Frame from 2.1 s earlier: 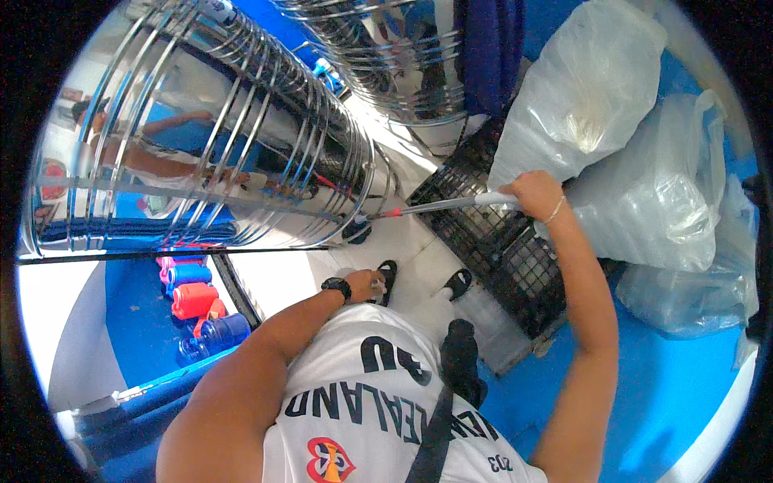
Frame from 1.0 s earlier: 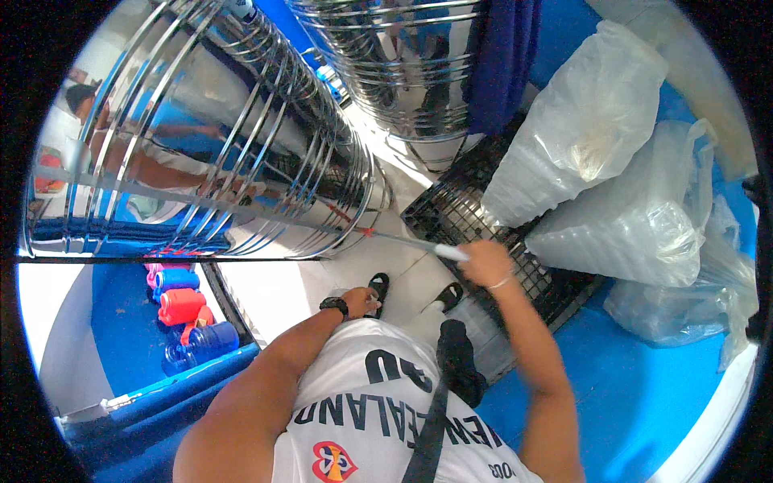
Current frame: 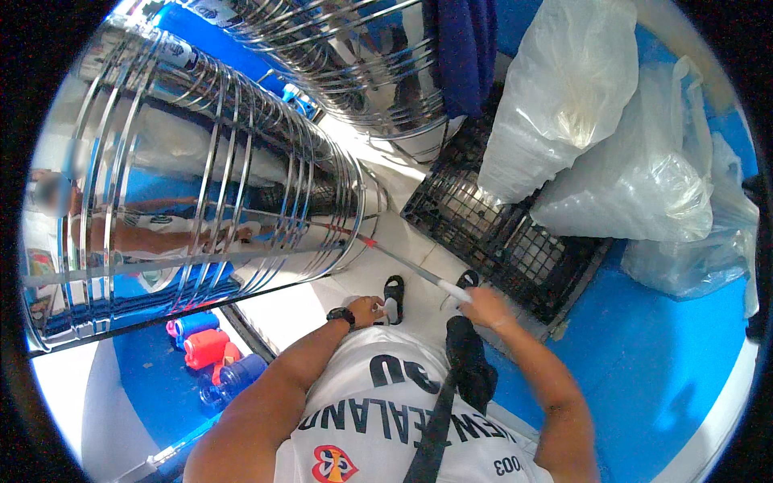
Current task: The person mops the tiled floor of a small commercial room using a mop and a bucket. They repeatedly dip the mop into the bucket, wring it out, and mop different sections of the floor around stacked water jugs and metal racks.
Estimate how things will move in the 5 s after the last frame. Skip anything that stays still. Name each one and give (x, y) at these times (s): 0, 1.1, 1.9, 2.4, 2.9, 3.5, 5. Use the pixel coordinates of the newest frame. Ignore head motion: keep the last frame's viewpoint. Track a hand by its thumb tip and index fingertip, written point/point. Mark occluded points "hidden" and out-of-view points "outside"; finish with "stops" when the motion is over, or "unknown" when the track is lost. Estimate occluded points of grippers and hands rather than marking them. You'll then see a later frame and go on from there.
gray and red twist mop: (368, 242) (367, 253) (412, 275) (394, 266) (392, 261) (390, 223) (433, 207)
left hand: (386, 313)/(381, 305) (428, 280)/(417, 279) (455, 305)/(463, 293) (426, 298)/(419, 281) (451, 310)/(457, 296) (444, 276)/(447, 258) (482, 265)/(485, 250)
right hand: (462, 307)/(467, 299) (490, 400)/(480, 385) (518, 387)/(518, 378) (500, 372)/(499, 364) (543, 443)/(550, 436) (477, 348)/(478, 340) (547, 306)/(547, 286)

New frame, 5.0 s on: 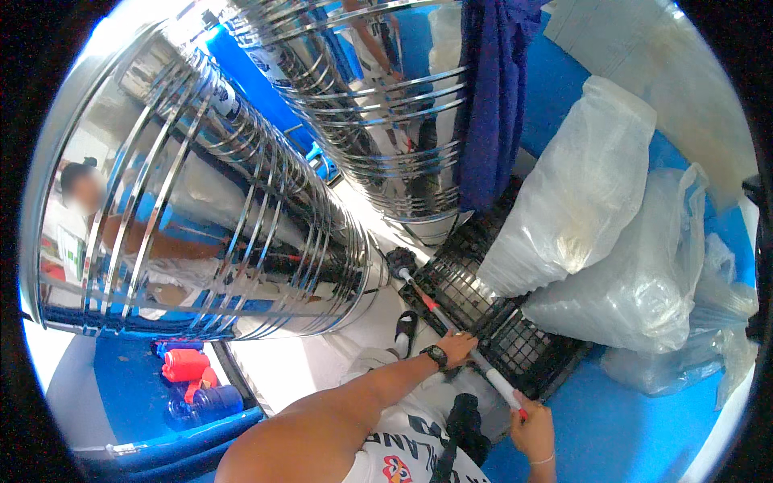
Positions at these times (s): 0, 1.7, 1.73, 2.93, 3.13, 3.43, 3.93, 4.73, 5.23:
gray and red twist mop: (430, 303) (398, 271) (396, 267) (350, 300) (327, 322) (309, 371) (318, 430) (294, 429) (262, 471)
left hand: (466, 358)/(471, 344) (438, 326)/(439, 307) (432, 321)/(432, 301) (399, 332)/(388, 330) (381, 354)/(370, 351) (345, 393)/(333, 386) (346, 452)/(343, 444) (312, 462)/(311, 454) outside
right hand: (514, 408)/(518, 391) (463, 374)/(470, 353) (452, 367)/(460, 346) (333, 363)/(337, 366) (311, 390)/(312, 395) (262, 440)/(266, 446) outside outside outside

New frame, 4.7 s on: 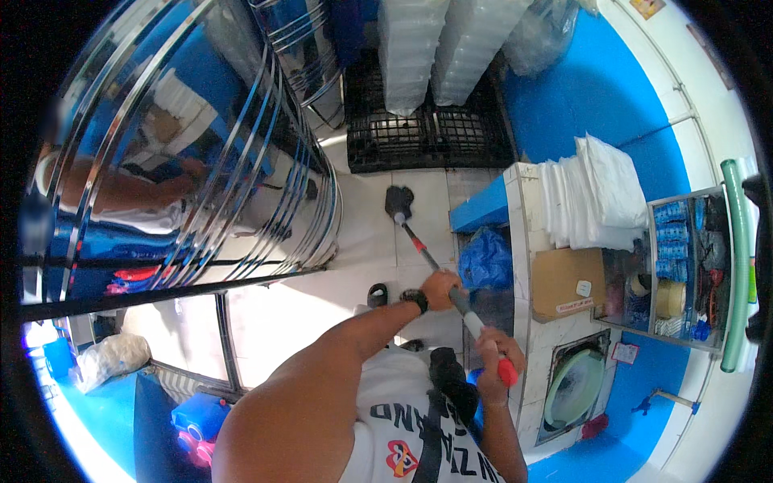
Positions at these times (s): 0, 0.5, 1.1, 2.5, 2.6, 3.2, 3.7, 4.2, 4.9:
gray and red twist mop: (419, 245) (453, 363) (399, 280) (403, 387) (411, 374) (526, 420) outside hidden (676, 468)
left hand: (465, 295)/(453, 291) (473, 400)/(474, 391) (420, 305)/(414, 298) (378, 429)/(384, 422) (390, 410)/(396, 404) (521, 436)/(514, 416) unknown
right hand: (491, 340)/(486, 346) (511, 453)/(510, 458) (440, 369)/(441, 365) outside outside outside (538, 448)/(549, 443) unknown

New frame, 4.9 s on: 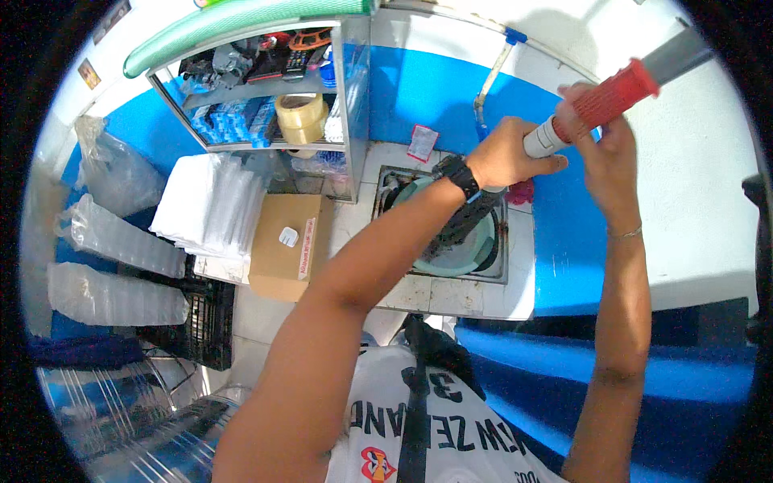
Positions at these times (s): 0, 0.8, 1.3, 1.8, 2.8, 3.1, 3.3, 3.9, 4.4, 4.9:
gray and red twist mop: (604, 101) (607, 81) (580, 99) (619, 108) (593, 117) (577, 127) (578, 125) (601, 118) (607, 131) (597, 146)
left hand: (560, 171)/(544, 165) (572, 158)/(562, 152) (574, 149)/(564, 153) (558, 162)/(547, 157) (589, 151)/(593, 151) (587, 152)/(578, 134) (576, 163)/(571, 158) (577, 161)/(572, 159) (575, 184)/(569, 180) (579, 189)/(576, 174)
right hand: (586, 101)/(579, 91) (586, 69)/(575, 66) (628, 66)/(615, 40) unknown

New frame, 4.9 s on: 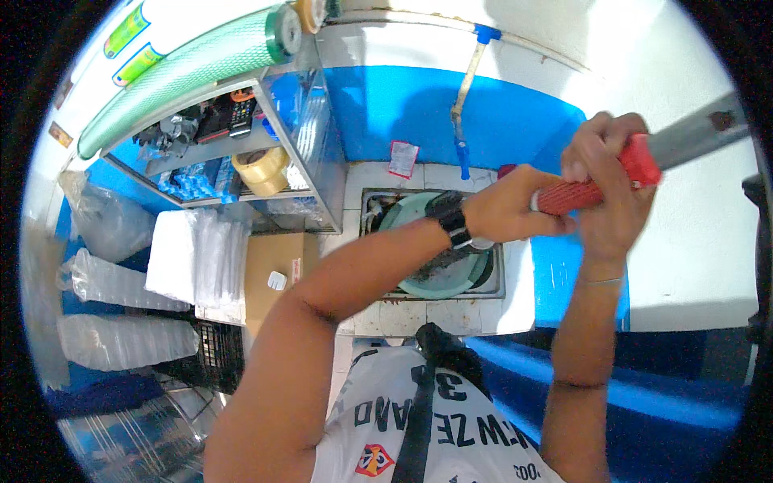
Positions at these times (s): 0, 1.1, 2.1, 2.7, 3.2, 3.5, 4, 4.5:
gray and red twist mop: (592, 186) (590, 166) (590, 169) (570, 173) (492, 54) (503, 58) (537, 61) (495, 49)
left hand: (569, 233)/(567, 210) (560, 211)/(561, 187) (560, 217)/(555, 202) (539, 222)/(533, 204) (534, 158)/(514, 167) (555, 142)/(535, 162) (549, 160)/(529, 177) (526, 151)/(501, 178)
right hand: (593, 138)/(604, 152) (578, 117)/(586, 143) (577, 121)/(580, 141) (541, 122)/(552, 139) (476, 259)/(487, 256) (465, 262)/(470, 265) (474, 257)/(486, 252) (475, 249)/(489, 246)

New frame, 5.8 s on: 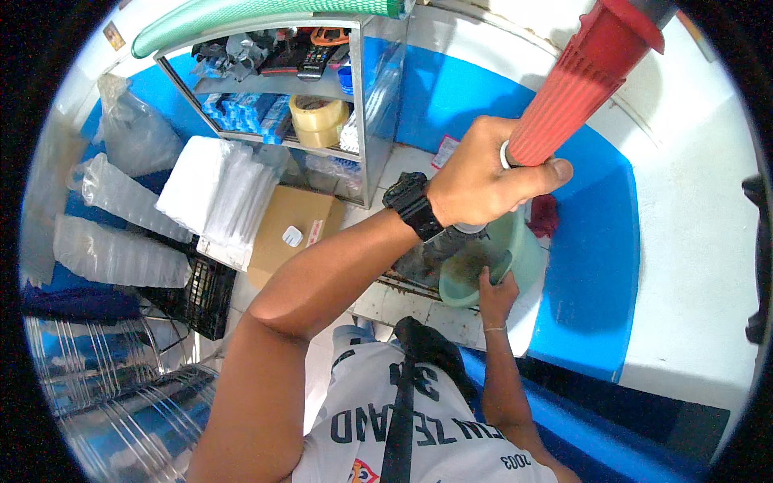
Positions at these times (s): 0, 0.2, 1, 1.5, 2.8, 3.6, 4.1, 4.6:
gray and red twist mop: (577, 87) (572, 89) (559, 77) (553, 77) (598, 111) (617, 219) (625, 239) outside
light green plastic basin: (489, 254) (504, 254) (510, 256) (490, 255) (469, 261) (466, 254) stops
left hand: (564, 172)/(542, 185) (560, 174)/(537, 182) (546, 173)/(523, 177) (545, 171)/(523, 173) (598, 203)/(574, 204) (584, 235)/(581, 225) (596, 254)/(576, 225) (294, 401)/(299, 379)
right hand: (484, 268)/(493, 268) (478, 270)/(486, 268) (488, 278)/(496, 280) (491, 274)/(498, 275) (492, 291)/(503, 284) (642, 173)/(651, 208) (674, 193)/(669, 202) unknown

